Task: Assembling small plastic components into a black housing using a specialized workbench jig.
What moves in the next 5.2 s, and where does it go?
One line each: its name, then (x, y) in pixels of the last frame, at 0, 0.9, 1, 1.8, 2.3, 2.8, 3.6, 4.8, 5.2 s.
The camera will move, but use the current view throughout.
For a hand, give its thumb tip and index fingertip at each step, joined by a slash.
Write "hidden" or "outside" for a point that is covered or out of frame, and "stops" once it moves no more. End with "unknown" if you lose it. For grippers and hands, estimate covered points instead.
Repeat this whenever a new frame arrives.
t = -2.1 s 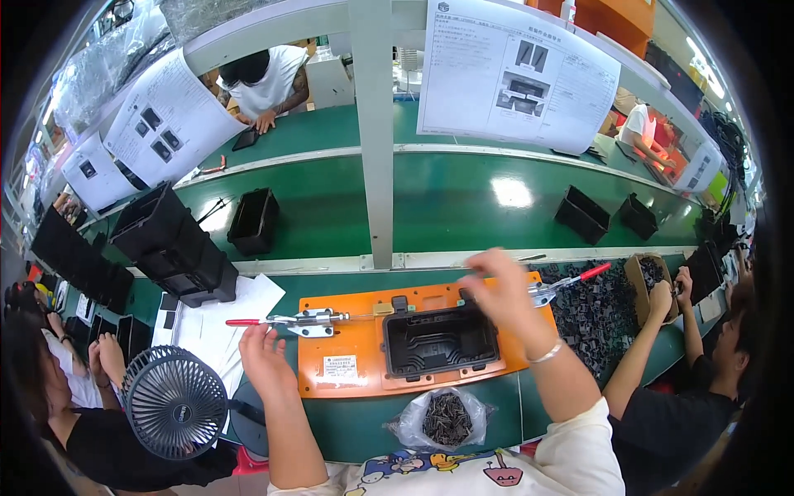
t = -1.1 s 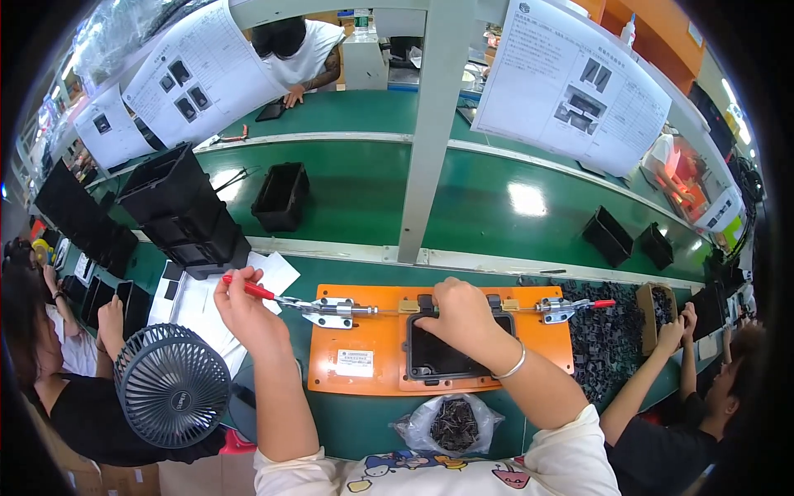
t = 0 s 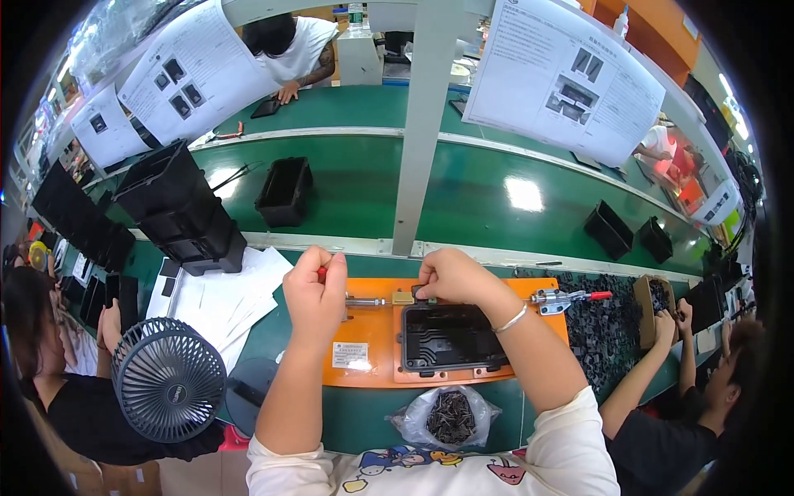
black plastic housing: (452, 337) (452, 337) (452, 337) (452, 337) (465, 327) (469, 339) (475, 324) (559, 206) (559, 206)
black plastic housing: (284, 191) (284, 191) (284, 191) (284, 191) (284, 191) (284, 191) (284, 191) (333, 185) (474, 333)
red-handled toggle clamp lever: (323, 272) hidden hidden (248, 293) stops
left hand: (339, 254)/(332, 276) (384, 284)/(374, 294) (385, 285)/(375, 295) (262, 287)/(245, 285) (420, 338)/(396, 338) (448, 383)/(418, 392) (419, 337)/(411, 325) (308, 226)/(300, 213) (398, 376)/(415, 361)
right hand: (421, 292)/(428, 281) (418, 298)/(424, 286) (419, 296)/(426, 285) (452, 273)/(467, 263) (518, 328)/(529, 320) (515, 329)/(515, 313) (528, 330)/(547, 339) (541, 306)/(545, 276) (493, 370)/(502, 351)

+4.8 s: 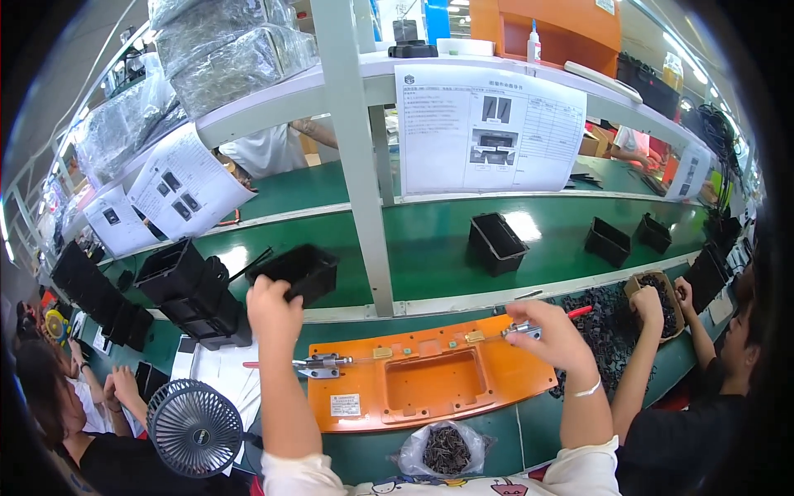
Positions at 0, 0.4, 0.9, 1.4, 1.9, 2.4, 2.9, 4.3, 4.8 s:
black plastic housing: (298, 274) (424, 373) (433, 372) (436, 377) (432, 379) (434, 377) (429, 372) stops
small black plastic latch: hidden hidden hidden hidden hidden (571, 338) (454, 388) (440, 412) (477, 376)
small black plastic latch: hidden hidden hidden hidden hidden (570, 351) (449, 403) (431, 417) (409, 400)
left hand: (296, 304)/(287, 294) (386, 420)/(395, 405) (407, 424)/(398, 407) (397, 407)/(379, 387) (387, 406)/(377, 393) (386, 404)/(379, 395) (462, 414)/(444, 403) (433, 420)/(432, 416) (414, 408)/(409, 397)
right hand: (505, 339)/(507, 311) (470, 404)/(471, 386) (477, 409)/(473, 394) (545, 340)/(555, 326) (558, 334)/(561, 327) (575, 333)/(571, 333) (457, 389)/(449, 382) (447, 417)/(441, 404) (478, 384)/(480, 370)

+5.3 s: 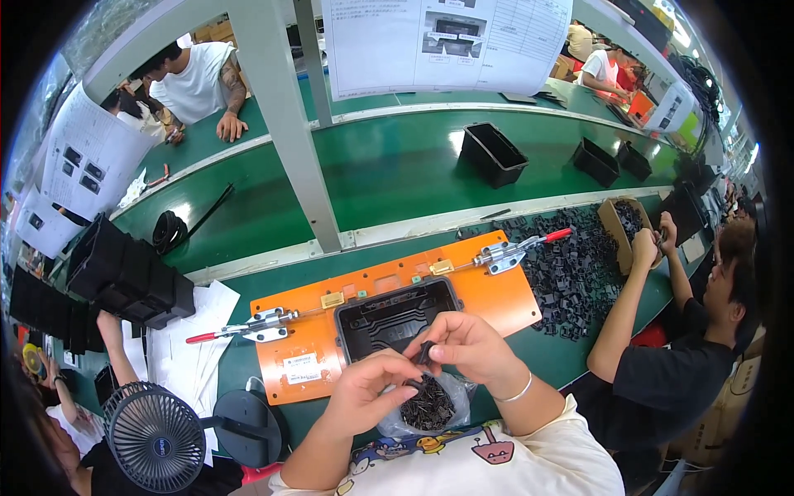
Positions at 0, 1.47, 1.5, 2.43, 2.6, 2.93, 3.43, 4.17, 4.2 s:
small black plastic latch: (424, 352) (430, 263) (428, 265) (421, 268) stops
left hand: (410, 394)/(415, 375) (391, 356)/(402, 344) (391, 356)/(402, 345) (346, 313)/(344, 296) (347, 289)/(348, 277) (351, 287)/(355, 281) (344, 289)/(343, 262) (424, 410)/(425, 405) (424, 411)/(426, 405)
right hand: (434, 345)/(433, 343) (432, 264)/(433, 255) (430, 265)/(430, 257) (415, 324)/(423, 302) (408, 377)/(413, 353) (407, 377)/(411, 352) (406, 376)/(410, 353) (437, 360)/(438, 349) (438, 360)/(438, 349)

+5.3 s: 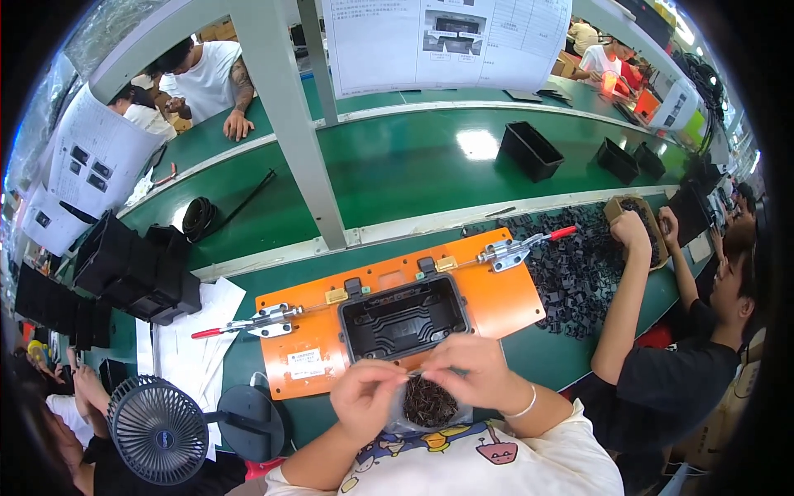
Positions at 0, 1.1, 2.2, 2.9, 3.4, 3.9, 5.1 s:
red-handled toggle clamp lever: (206, 334) (206, 334) (206, 334) (206, 334) (208, 333) (195, 316) hidden
red-handled toggle clamp lever: (562, 232) (562, 232) (564, 212) (565, 224) (565, 232) stops
left hand: (400, 377)/(391, 374) (342, 298)/(335, 294) (433, 284)/(430, 262) (418, 291)/(402, 253) (209, 334)/(212, 330) (187, 303)/(181, 303) (225, 279)/(235, 298)
right hand: (432, 368)/(433, 362) (513, 266)/(520, 244) (580, 171)/(566, 176) (512, 220)/(499, 205) (383, 304)/(391, 270) (361, 305)/(374, 286) (358, 293)/(362, 278)

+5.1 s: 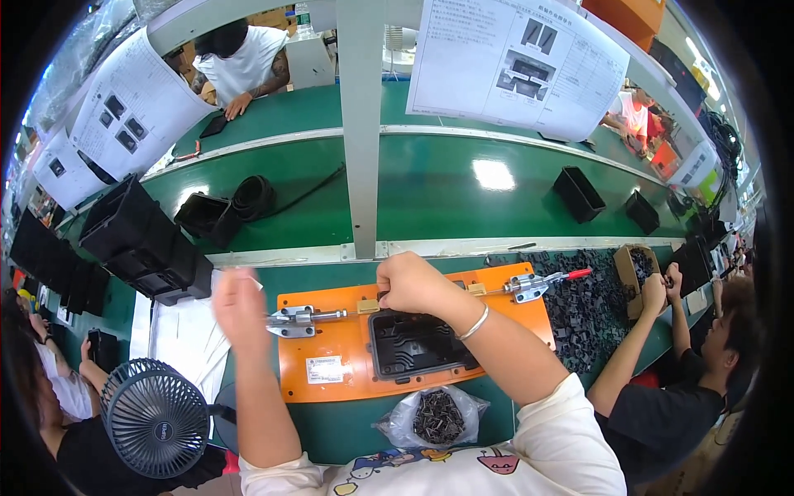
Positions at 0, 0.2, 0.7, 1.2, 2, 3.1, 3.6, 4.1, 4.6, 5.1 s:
black plastic housing: (422, 342) (422, 342) (422, 342) (426, 337) (436, 353) (486, 206) (521, 188) stops
black plastic housing: (120, 216) (120, 216) (120, 216) (120, 216) (120, 216) (120, 216) (113, 226) (109, 189) (426, 386) (432, 331)
small black plastic latch: hidden hidden hidden (455, 290) (490, 281) hidden hidden hidden hidden hidden
small black plastic latch: (383, 299) (379, 300) (378, 298) (382, 299) (403, 314) hidden hidden hidden hidden hidden
left hand: (252, 272)/(259, 294) (339, 284)/(328, 303) (185, 309)/(160, 309) (388, 351)/(357, 349) (403, 387)/(374, 400) (270, 239)/(225, 217) (164, 200)/(141, 195) (85, 161)/(81, 197) (351, 445)/(318, 403) (368, 352)/(354, 349)
right hand: (381, 305)/(387, 292) (380, 305)/(385, 292) (377, 303)/(382, 290) (468, 326)/(491, 311) (487, 323)/(481, 311) (518, 207)/(525, 215) (508, 227)/(512, 220) (514, 247)/(513, 228) (478, 413)/(476, 384) (464, 372)/(462, 357)

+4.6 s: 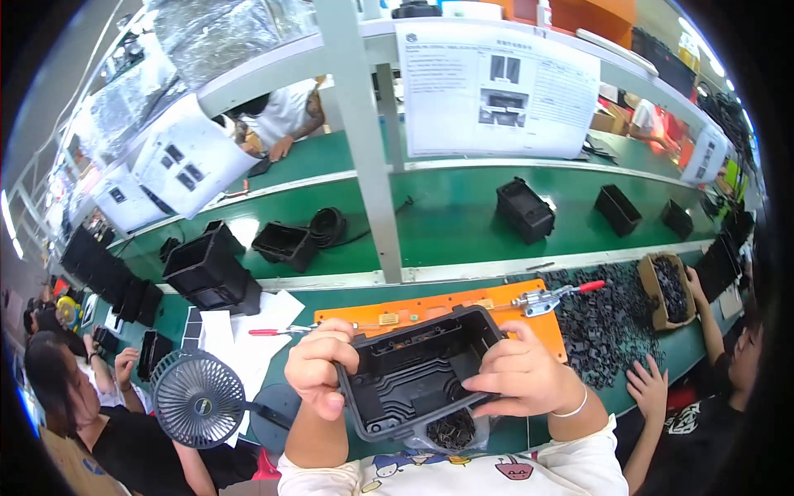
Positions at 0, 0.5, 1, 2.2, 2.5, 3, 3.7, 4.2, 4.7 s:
black plastic housing: (419, 372) (443, 339) (439, 339) stops
small black plastic latch: hidden hidden hidden (565, 321) (463, 372) (448, 375) (445, 389) (437, 385) (473, 302)
small black plastic latch: hidden hidden hidden hidden (452, 376) (437, 381) (437, 399) (423, 387) (396, 376)
left hand: (351, 410)/(335, 383) (389, 356)/(377, 353) (414, 390)/(393, 334) (403, 367)/(392, 349) (440, 375)/(452, 368) (426, 380)/(431, 375) (433, 399)/(440, 395) (416, 382)/(425, 381) (398, 388)/(390, 381)
right hand: (475, 409)/(468, 378) (475, 379)/(472, 364) (466, 384)/(461, 366) (561, 331)/(564, 317) (458, 378)/(455, 359) (451, 385)/(450, 366) (454, 392)/(443, 379) (445, 387)/(444, 373) (476, 304)/(476, 296)

